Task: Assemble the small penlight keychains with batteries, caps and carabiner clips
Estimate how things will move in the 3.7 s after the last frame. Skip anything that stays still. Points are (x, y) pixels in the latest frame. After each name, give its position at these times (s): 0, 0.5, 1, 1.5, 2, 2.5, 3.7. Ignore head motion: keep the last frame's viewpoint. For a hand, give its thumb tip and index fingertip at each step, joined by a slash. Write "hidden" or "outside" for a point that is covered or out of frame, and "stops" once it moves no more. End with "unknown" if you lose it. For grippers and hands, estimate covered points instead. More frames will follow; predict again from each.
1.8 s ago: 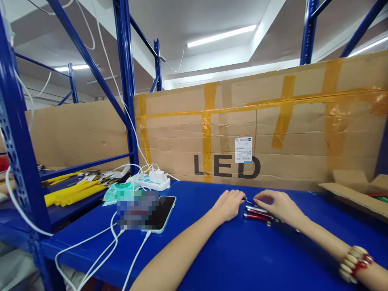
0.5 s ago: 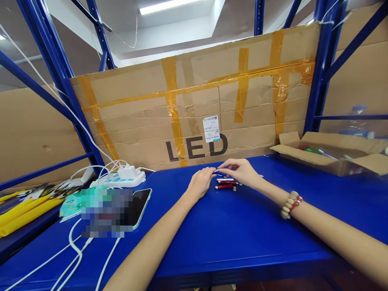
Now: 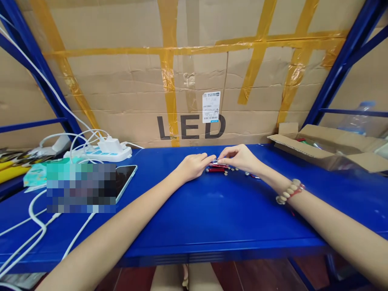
right hand: (217, 162)/(218, 162) (212, 159)/(212, 162) (216, 157)/(216, 155) (218, 159)/(218, 162) (216, 159)/(217, 161) (215, 157)/(218, 158) (211, 162)/(220, 172)

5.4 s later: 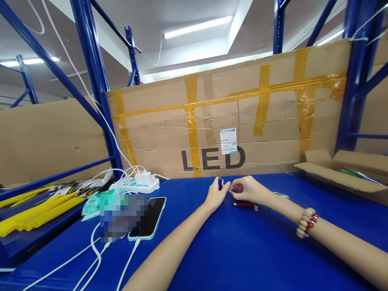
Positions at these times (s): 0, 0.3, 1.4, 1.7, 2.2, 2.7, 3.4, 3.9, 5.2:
blue penlight barrel: (220, 184) (221, 184) (224, 186) (229, 186) (222, 184) (215, 185) stops
blue penlight cap with carabiner clip: hidden hidden hidden hidden hidden (248, 185) (251, 185) (251, 172) (232, 183)
left hand: (230, 183)/(224, 186) (229, 184)/(225, 188) (234, 185)/(229, 189) (235, 186)/(235, 190) (225, 184)/(228, 185) (220, 182)/(222, 186) (223, 183)/(225, 187) (222, 180)/(222, 186) (231, 179)/(226, 186)
right hand: (233, 192)/(232, 193) (232, 192)/(228, 188) (234, 189)/(234, 193) (236, 182)/(232, 182) (237, 184)/(234, 182) (253, 178)/(249, 178) (252, 184)/(252, 185) (252, 163)/(245, 163) (236, 184)/(227, 179)

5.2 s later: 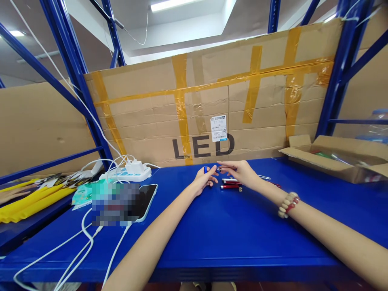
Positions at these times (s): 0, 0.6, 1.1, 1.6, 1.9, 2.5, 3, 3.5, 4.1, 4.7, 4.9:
blue penlight cap with carabiner clip: (219, 168) (222, 172) (219, 174) (221, 175) (220, 178) (220, 173) (221, 168) (220, 169) (219, 170) (219, 167) (220, 167)
left hand: (218, 164)/(214, 171) (222, 170)/(211, 172) (216, 169)/(212, 171) (221, 168)/(213, 172) (221, 172)/(215, 174) (220, 167)/(214, 170) (225, 171)/(210, 168) (225, 172)/(210, 169) (223, 175)/(210, 169) (220, 169)/(210, 168) (220, 170)/(210, 168)
right hand: (223, 168)/(215, 164) (221, 167)/(219, 167) (220, 172)/(217, 174) (218, 179)/(218, 183) (219, 181)/(227, 187) (220, 173)/(223, 179) (222, 171)/(221, 173) stops

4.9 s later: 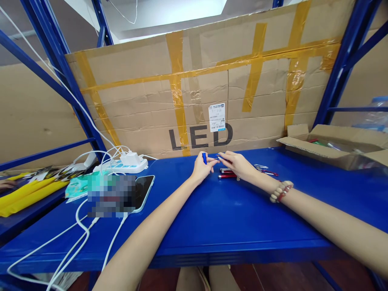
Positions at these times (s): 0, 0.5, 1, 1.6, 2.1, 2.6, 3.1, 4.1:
blue penlight barrel: (204, 158) (207, 158) (208, 159) (201, 159) (209, 159) (217, 158) (223, 163) (220, 162)
blue penlight cap with carabiner clip: (218, 157) (218, 158) (216, 157) (216, 165) (214, 172) stops
left hand: (218, 160)/(208, 158) (218, 163)/(210, 159) (221, 166)/(211, 160) (215, 164)/(204, 160) (217, 165)/(212, 160) (220, 161)/(219, 163) (223, 166)/(225, 165) (220, 163)/(223, 161)
right hand: (220, 159)/(217, 161) (220, 160)/(217, 162) (220, 158)/(217, 160) (217, 166)/(214, 167) (216, 163)/(215, 162) (221, 155)/(218, 155) (226, 164)/(225, 164) (223, 160)/(224, 166)

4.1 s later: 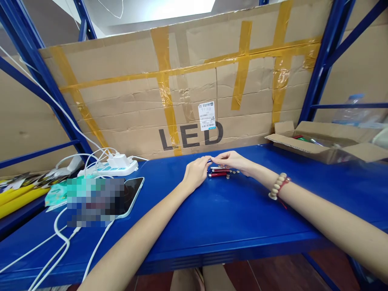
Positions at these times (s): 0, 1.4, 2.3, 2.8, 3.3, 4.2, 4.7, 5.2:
blue penlight barrel: (210, 161) (197, 162) (199, 163) (199, 160) (199, 161) (204, 160) stops
blue penlight cap with carabiner clip: (204, 172) (204, 172) (205, 175) (206, 169) (205, 166) stops
left hand: (209, 163)/(212, 160) (199, 167)/(199, 165) (202, 168)/(201, 166) (203, 163)/(201, 165) (201, 163)/(203, 163) (203, 163)/(207, 162) stops
right hand: (212, 160)/(213, 165) (212, 159)/(214, 163) (206, 174)/(206, 178) (207, 169)/(206, 170) (206, 166)/(204, 162) (206, 169)/(209, 172) stops

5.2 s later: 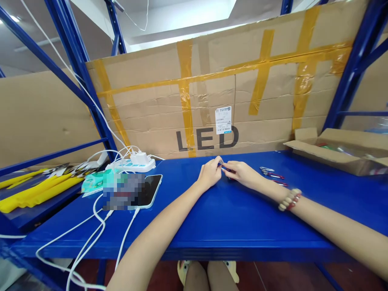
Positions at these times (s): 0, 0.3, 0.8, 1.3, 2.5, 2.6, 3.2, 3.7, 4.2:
blue penlight cap with carabiner clip: (224, 167) (225, 164) (226, 157) stops
left hand: (219, 165)/(223, 166) (222, 163)/(222, 164) (226, 163)/(228, 163) (225, 164)/(227, 163) (227, 166)/(228, 160) (227, 165)/(228, 159) (223, 161)/(223, 163) (225, 162)/(227, 162) (224, 160)/(226, 160)
right hand: (223, 170)/(224, 175) (224, 166)/(222, 168) (229, 160)/(223, 157) (228, 160)/(222, 158) (229, 161)/(224, 160) (228, 161)/(224, 160) (228, 161)/(222, 161) (229, 161)/(225, 160) (231, 160)/(227, 156)

